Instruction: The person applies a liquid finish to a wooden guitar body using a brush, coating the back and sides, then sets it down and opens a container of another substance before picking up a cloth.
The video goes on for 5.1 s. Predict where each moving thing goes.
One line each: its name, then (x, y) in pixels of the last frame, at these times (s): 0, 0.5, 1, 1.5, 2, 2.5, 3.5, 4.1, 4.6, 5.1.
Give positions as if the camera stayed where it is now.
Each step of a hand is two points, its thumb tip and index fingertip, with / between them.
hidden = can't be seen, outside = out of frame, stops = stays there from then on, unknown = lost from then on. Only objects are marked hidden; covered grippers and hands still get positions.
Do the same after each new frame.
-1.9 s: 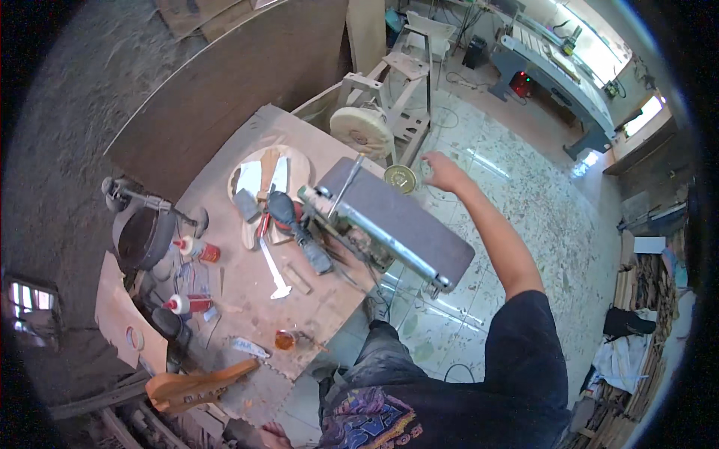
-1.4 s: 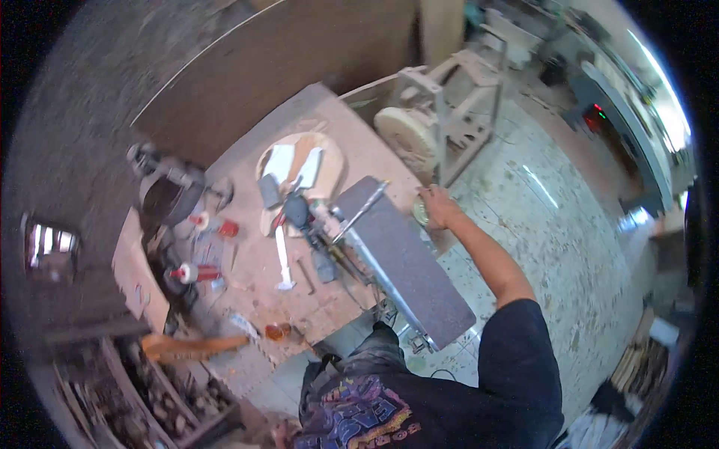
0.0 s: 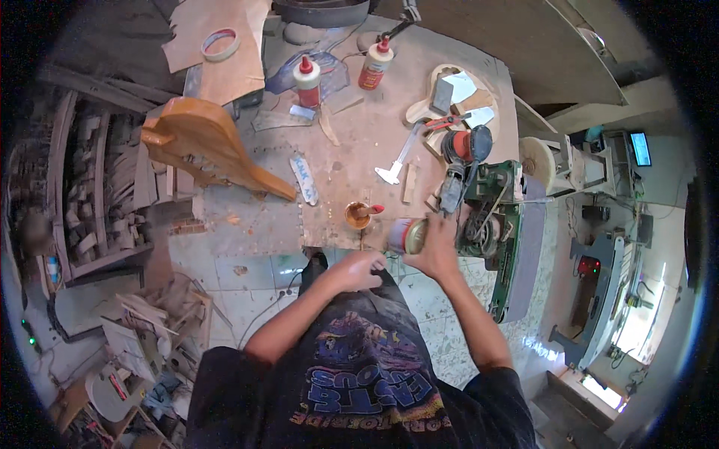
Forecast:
round gold can lid: (416, 237) (402, 226) (403, 228) (401, 229) (403, 228) (409, 232) (409, 242) (406, 231) (456, 222) (522, 265)
left hand: (382, 281)/(380, 262) (411, 248)/(392, 216) (410, 242)/(394, 216) (410, 237)/(393, 215) (405, 235)/(394, 217) (419, 240)/(391, 225) (415, 244)/(399, 221) (415, 245)/(395, 219) (383, 255)/(376, 249) (360, 236)/(349, 234)
right hand: (411, 257)/(434, 215) (396, 245)/(408, 207) (400, 249)/(404, 212) (391, 241)/(399, 217) (395, 236)/(399, 220) (404, 221)/(412, 210) (398, 223)/(405, 221) (400, 251)/(412, 209) (482, 213)/(458, 201) (557, 259)/(533, 245)

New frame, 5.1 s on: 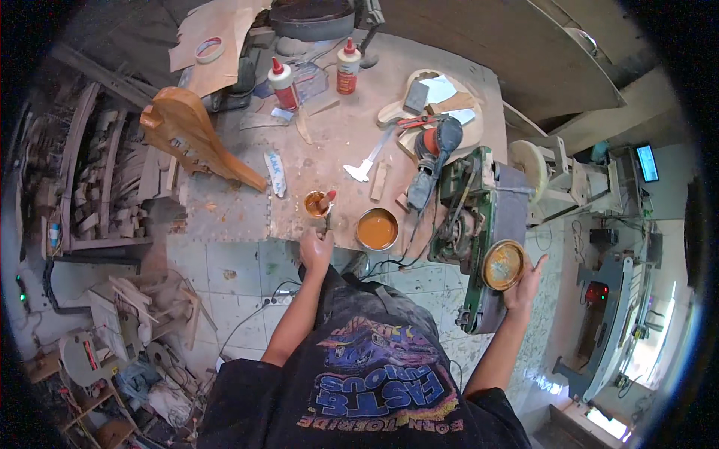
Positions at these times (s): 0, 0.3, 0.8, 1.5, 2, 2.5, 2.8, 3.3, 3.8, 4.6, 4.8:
round gold can lid: (503, 265) (479, 262) (479, 262) hidden hidden hidden hidden hidden hidden hidden hidden
thin wooden applicator stick: (327, 223) (324, 219) (324, 220) (320, 231) (298, 245) (320, 280) (329, 303) (332, 300) (367, 281) (382, 258) (384, 259)
left hand: (327, 234)/(317, 232) (330, 224)/(316, 223) (328, 225)/(316, 221) (314, 237)/(308, 238) (306, 252)/(300, 248) (324, 288)/(321, 282) (327, 307)/(323, 299) (333, 303)/(331, 295) (363, 290)/(362, 279) (317, 253)/(315, 244) (319, 254)/(317, 243)
right hand: (545, 255)/(516, 242) (529, 247)/(526, 244) (508, 255)/(520, 247) (504, 301)/(504, 290) (456, 380)/(458, 366) (375, 332)/(376, 320) (332, 310)/(336, 304) (338, 300)/(345, 300) (367, 285)/(373, 280) (372, 257)/(376, 254) (375, 257)/(378, 254)

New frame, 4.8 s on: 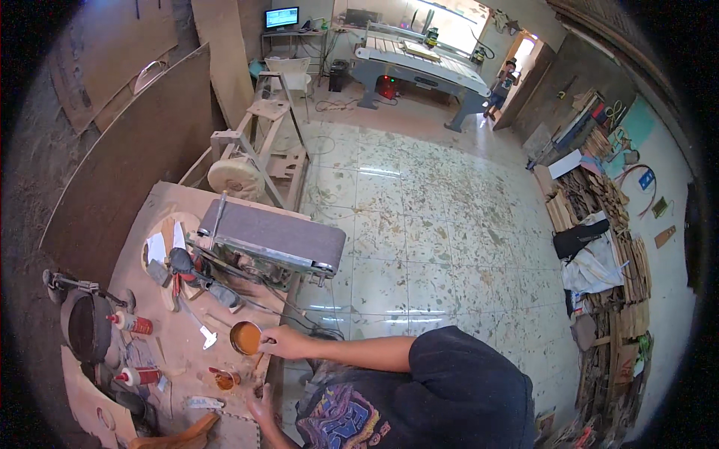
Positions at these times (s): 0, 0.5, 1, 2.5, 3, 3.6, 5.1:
thin wooden applicator stick: (264, 341) (262, 329) (419, 88) hidden (248, 333) (255, 331) (260, 329)
left hand: (268, 386)/(260, 385) (272, 386)/(260, 384) (266, 388)/(256, 386) (267, 371)/(251, 367) (279, 359)/(261, 356) (281, 353)/(257, 351) (275, 360)/(267, 356)
right hand: (262, 348)/(264, 344) (262, 330)/(263, 326) (429, 65)/(436, 50) (239, 343)/(237, 337) (249, 329)/(251, 325) (254, 330)/(260, 326) (259, 315)/(267, 318)

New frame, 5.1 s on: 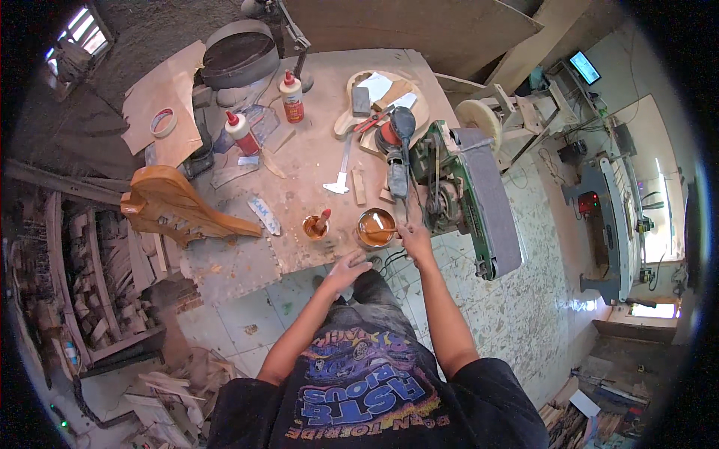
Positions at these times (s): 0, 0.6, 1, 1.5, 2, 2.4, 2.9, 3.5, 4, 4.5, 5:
thin wooden applicator stick: (385, 231) (388, 238) (391, 237) (393, 235) (404, 231) (399, 232) (393, 238) (399, 238) (402, 236) (410, 230) (407, 215)
left hand: (371, 265)/(359, 251) (369, 266)/(361, 255) (356, 271)/(354, 273) (284, 278)/(283, 283) (186, 234)/(195, 233) (177, 220)/(189, 219) (182, 217)/(185, 216) (188, 226)/(189, 229) (193, 225)/(193, 226) (200, 223)/(199, 222) (204, 220)/(202, 222)
right hand: (401, 225)/(399, 233) (398, 231)/(395, 240) (400, 234)/(397, 238) (402, 233)/(398, 235) (411, 238)/(407, 238) (410, 242)/(405, 245) (402, 244)/(397, 248) (406, 245)/(402, 245) (409, 245)/(406, 246) (415, 242)/(410, 244) (420, 229)/(413, 235)

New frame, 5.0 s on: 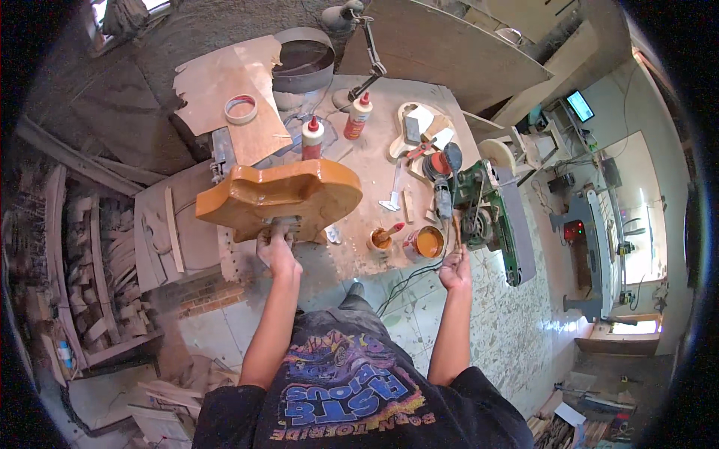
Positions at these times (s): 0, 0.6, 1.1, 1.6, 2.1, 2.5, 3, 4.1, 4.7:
thin wooden applicator stick: (457, 232) (342, 188) (327, 182) (326, 180) (329, 178) (337, 177) (323, 184) (336, 183) (340, 182)
left hand: (280, 221)/(275, 222) (290, 218)/(285, 220) (289, 217)/(285, 220) (299, 220)/(289, 213) (294, 214)/(290, 214) (300, 214)/(296, 216) (303, 214)/(300, 220) (302, 214)/(299, 217) (306, 216)/(304, 220)
right hand: (466, 244)/(462, 248) (382, 190)/(374, 196) (347, 182)/(352, 178) (349, 183)/(342, 174) (365, 175)/(352, 168) (364, 176)/(360, 166) (353, 186)/(341, 178) (369, 183)/(359, 176) (370, 178)/(364, 168)

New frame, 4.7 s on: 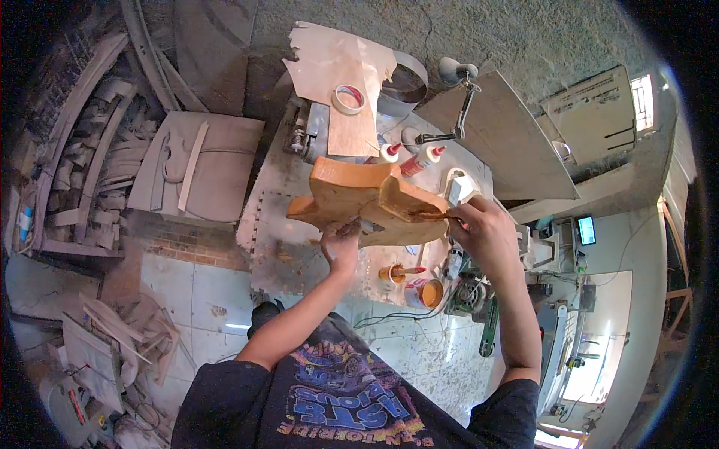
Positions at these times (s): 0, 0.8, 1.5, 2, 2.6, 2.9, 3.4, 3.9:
thin wooden applicator stick: (433, 217) (432, 217) (456, 215) (450, 229) (448, 225) (450, 226) (452, 227) (468, 287)
right hand: (458, 226)/(457, 217) (458, 235)/(454, 227) (471, 230)/(475, 222) (466, 246)/(472, 240) (460, 236)/(465, 230) (463, 239)/(468, 234) (462, 242)/(468, 235) (478, 294)/(479, 292)

